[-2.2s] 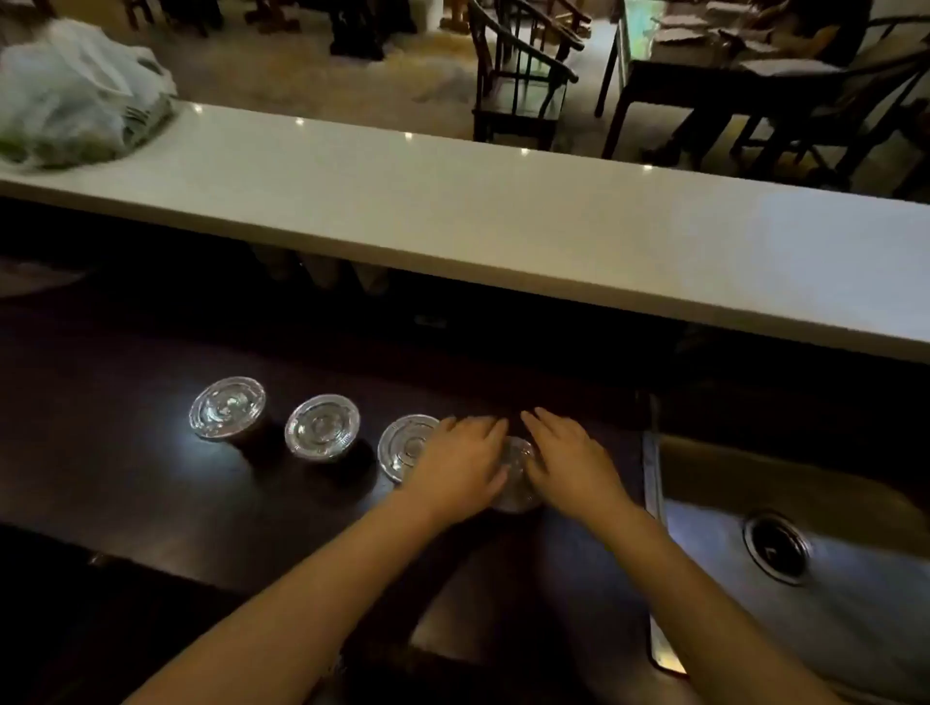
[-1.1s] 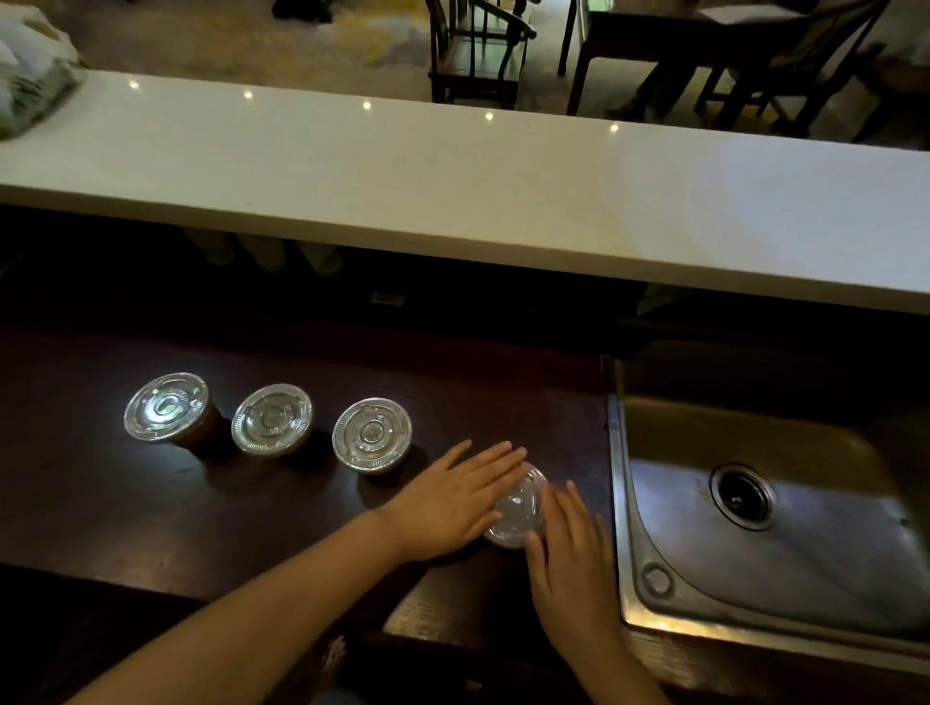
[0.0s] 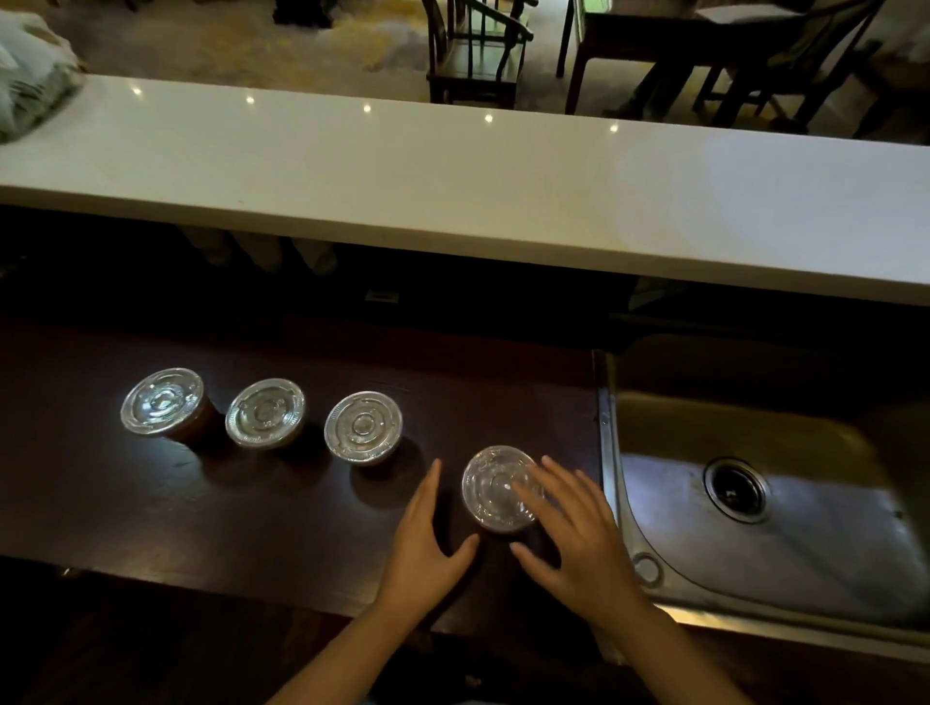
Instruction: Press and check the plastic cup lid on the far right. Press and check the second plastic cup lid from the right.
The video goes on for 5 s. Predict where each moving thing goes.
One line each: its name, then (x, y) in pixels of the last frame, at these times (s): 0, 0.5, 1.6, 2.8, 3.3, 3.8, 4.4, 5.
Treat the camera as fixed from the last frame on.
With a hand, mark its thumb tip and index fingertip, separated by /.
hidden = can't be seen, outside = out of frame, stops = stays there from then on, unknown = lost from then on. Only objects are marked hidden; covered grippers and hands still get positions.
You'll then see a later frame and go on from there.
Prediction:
lidded plastic cup of yellow-orange drink: (501, 490) (503, 472) (493, 476) (497, 426) (493, 436) (501, 437) stops
lidded plastic cup of brown drink: (365, 432) (365, 432) (365, 432) (365, 432) (365, 432) (369, 427) (379, 478) (383, 490)
left hand: (480, 534)/(439, 455) (514, 513)/(500, 477) (496, 536)/(507, 469) (443, 441)/(482, 438) (429, 449)/(476, 447) (374, 429)/(371, 396) (331, 513)/(361, 461) (350, 498)/(363, 437)
right hand: (511, 536)/(512, 476) (522, 488)/(515, 482) (503, 507)/(481, 492) (517, 445)/(508, 435) (507, 479)/(497, 451) (410, 458)/(408, 398) (371, 523)/(370, 457) (362, 487)/(378, 441)

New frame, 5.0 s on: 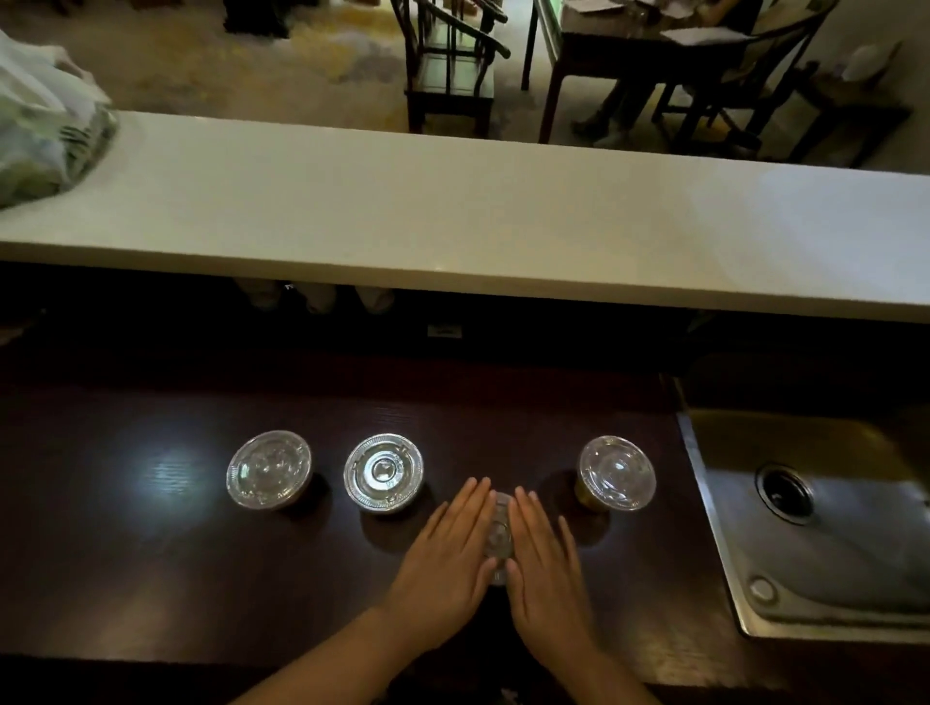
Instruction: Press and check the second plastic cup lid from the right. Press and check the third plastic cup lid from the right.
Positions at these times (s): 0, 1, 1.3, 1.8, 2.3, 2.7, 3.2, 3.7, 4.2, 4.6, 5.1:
lidded plastic cup of brown drink: (498, 538) (503, 545) (503, 545) (489, 528) (488, 491) (492, 499) (480, 522) (492, 484) (500, 467) (500, 481) (503, 482)
left hand: (493, 556)/(493, 490) (508, 566)/(486, 511) (508, 580)/(489, 510) (480, 570)/(439, 516) (496, 542)/(464, 478) (513, 573)/(498, 486) (508, 577)/(499, 499) (491, 553)/(463, 487) (437, 506)/(475, 500) (435, 505)/(481, 498) (402, 522)/(418, 508)
right hand: (510, 544)/(509, 493) (523, 557)/(514, 508) (524, 559)/(514, 507) (512, 548)/(512, 553) (529, 481)/(530, 475) (512, 519)/(502, 512) (497, 554)/(481, 550) (530, 495)/(529, 489) (519, 490)/(514, 479) (514, 540)/(504, 505) (480, 525)/(468, 486)

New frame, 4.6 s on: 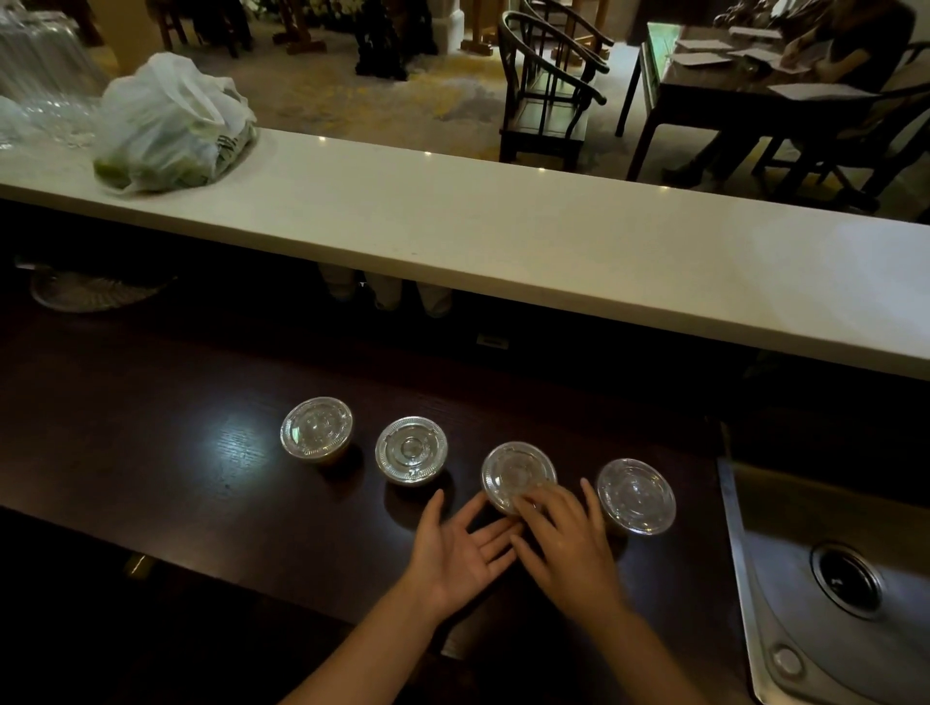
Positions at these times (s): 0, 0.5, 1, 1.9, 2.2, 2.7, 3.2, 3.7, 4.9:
lidded plastic cup of dark green drink: (413, 455) (413, 455) (405, 455) (396, 484) (390, 520) (400, 523) (392, 523) (390, 506) (385, 458)
left hand: (451, 487)/(496, 492) (418, 492)/(434, 483) (395, 511)/(405, 451) (387, 505)/(396, 450) (370, 493)/(391, 440) (389, 539)/(400, 485) (367, 573)/(400, 512) (361, 522)/(379, 499) (352, 492)/(359, 432)
right hand: (519, 536)/(516, 502) (488, 511)/(484, 475) (435, 504)/(422, 456) (399, 496)/(419, 450) (416, 548)/(428, 506) (407, 523)/(417, 486) (403, 567)/(396, 517) (398, 520)/(394, 518) (391, 495)/(388, 484)

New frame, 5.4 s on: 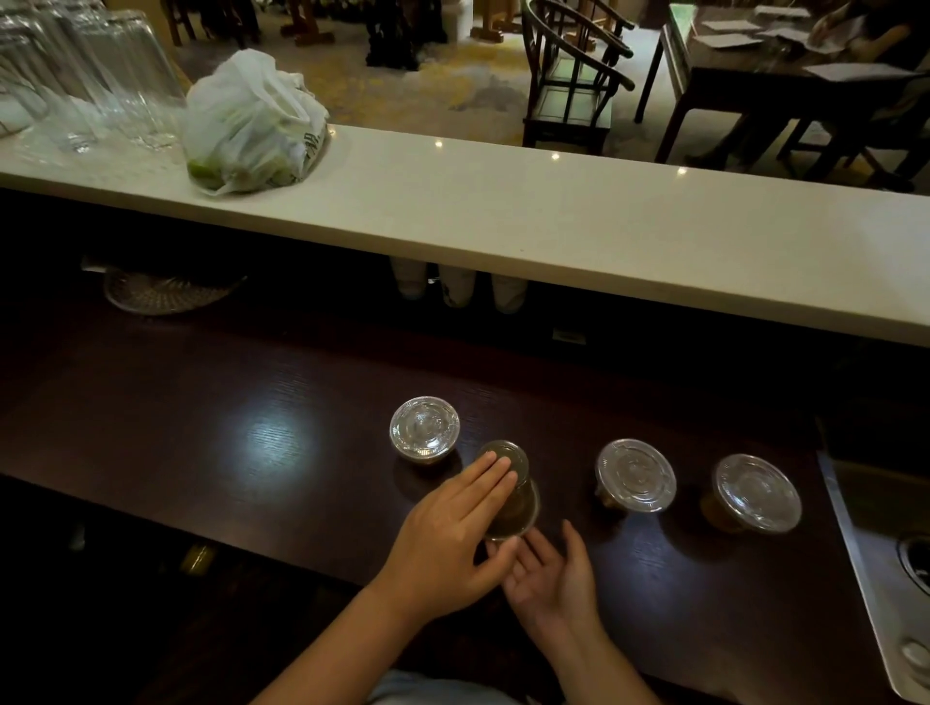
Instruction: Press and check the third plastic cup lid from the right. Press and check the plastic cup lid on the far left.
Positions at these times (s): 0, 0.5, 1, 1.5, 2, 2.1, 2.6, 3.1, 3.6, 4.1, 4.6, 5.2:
lidded plastic cup of dark green drink: (504, 491) (519, 460) (525, 439) (522, 453) stops
lidded plastic cup of reddish-amber drink: (426, 433) (426, 433) (426, 433) (426, 433) (426, 433) (426, 428) (429, 430) (408, 437) (409, 442) (404, 438) (401, 424) (392, 362)
left hand: (514, 532)/(515, 469) (489, 497)/(480, 446) (471, 452)/(502, 457) (466, 466)/(507, 466) (432, 445)/(452, 435) (422, 430)/(426, 403) (410, 433)/(424, 391) (384, 411)/(405, 376) (389, 439)/(403, 405) (371, 472)/(394, 418) (370, 439)/(371, 392) (316, 389)/(338, 350)
right hand: (551, 516)/(509, 520) (543, 485)/(547, 475) (538, 465)/(540, 460) (528, 503)/(530, 472) (501, 466)/(500, 426) (471, 457)/(470, 420) (422, 434)/(442, 396) (415, 452)/(421, 442) (402, 439)/(422, 415) (397, 477)/(399, 435) (396, 434)/(397, 428) (414, 385)/(416, 378)

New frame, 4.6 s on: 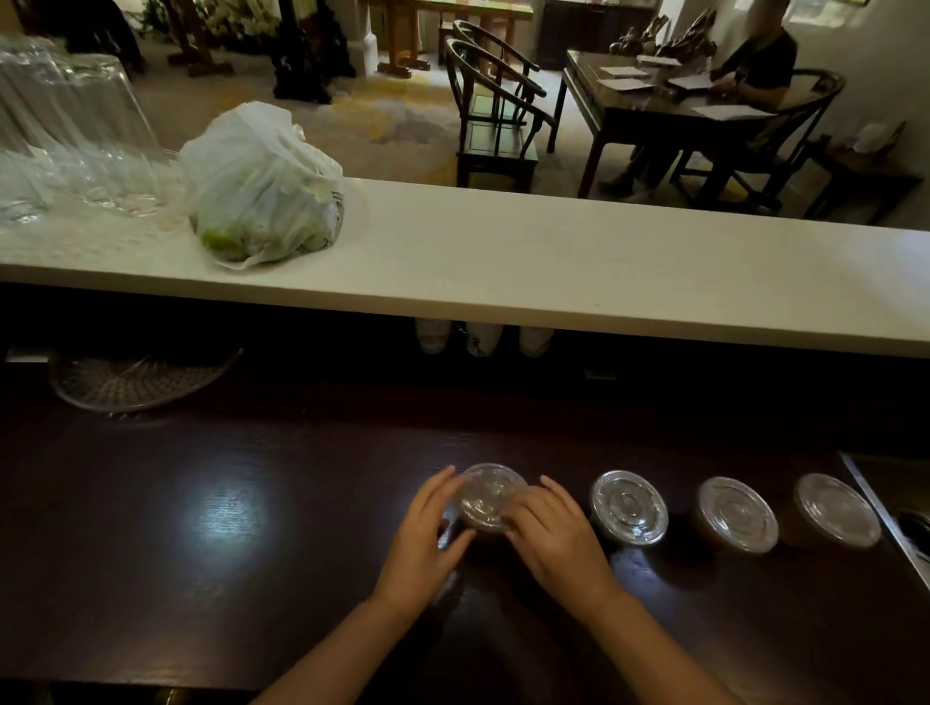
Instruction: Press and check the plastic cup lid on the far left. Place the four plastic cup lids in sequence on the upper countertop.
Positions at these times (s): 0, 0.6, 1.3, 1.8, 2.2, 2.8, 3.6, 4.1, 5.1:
lidded plastic cup of dark green drink: (626, 512) (626, 512) (626, 512) (626, 512) (626, 512) (626, 512) (625, 509) (623, 500) (584, 224)
lidded plastic cup of reddish-amber drink: (491, 501) (491, 439) (488, 470) (516, 449) (508, 467) (530, 505) (530, 505) (527, 498) (501, 217)
left hand: (470, 528)/(467, 474) (456, 495)/(460, 442) (489, 504)/(499, 450) (473, 495)/(481, 458) (442, 476)/(474, 480) (472, 505)/(511, 508) (537, 544)/(540, 481) (533, 532)/(539, 484) (507, 239)/(509, 186)
right hand: (509, 519)/(506, 512) (526, 463)/(526, 455) (530, 494)/(486, 501) (553, 463)/(557, 457) (529, 482)/(529, 471) (548, 531)/(546, 524) (606, 561)/(623, 492) (610, 535)/(624, 487) (574, 248)/(587, 205)

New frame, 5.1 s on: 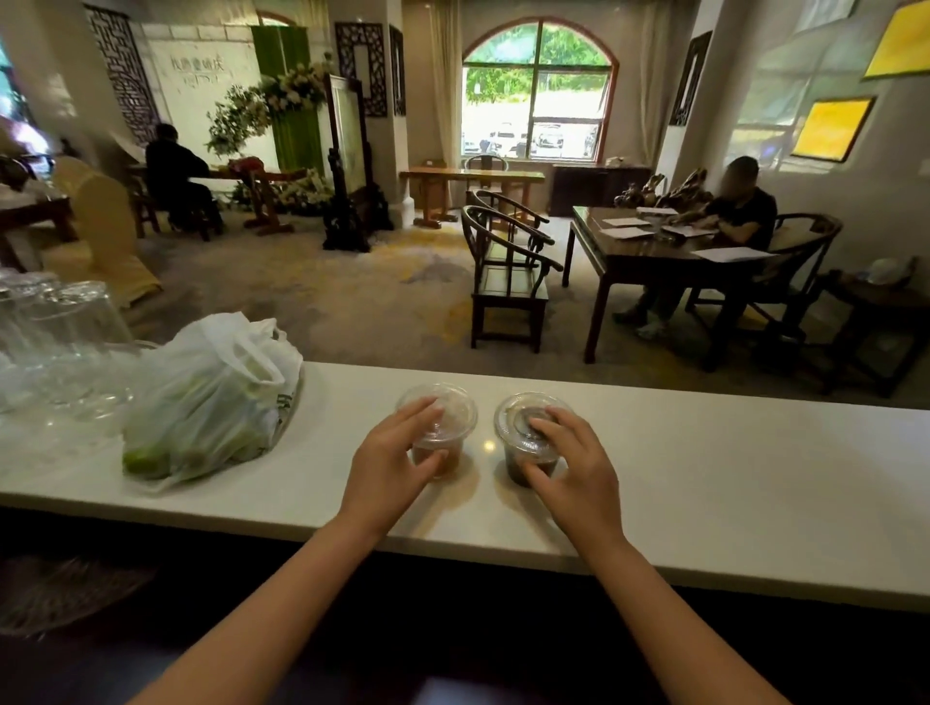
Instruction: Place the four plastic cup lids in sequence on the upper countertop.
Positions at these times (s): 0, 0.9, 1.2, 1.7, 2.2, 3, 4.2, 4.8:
lidded plastic cup of yellow-orange drink: outside outside outside outside outside outside (705, 452) (697, 444)
lidded plastic cup of brown drink: outside outside outside outside outside outside (625, 444) (625, 437)
left hand: (442, 458)/(442, 404) (433, 439)/(433, 386) (529, 583)/(512, 554) outside outside outside/(775, 689) (643, 480)/(636, 421) (625, 454)/(640, 430)
right hand: (520, 466)/(530, 420) (544, 447)/(556, 406) (601, 595)/(625, 590) outside outside outside (693, 465)/(694, 412) (716, 484)/(705, 430)

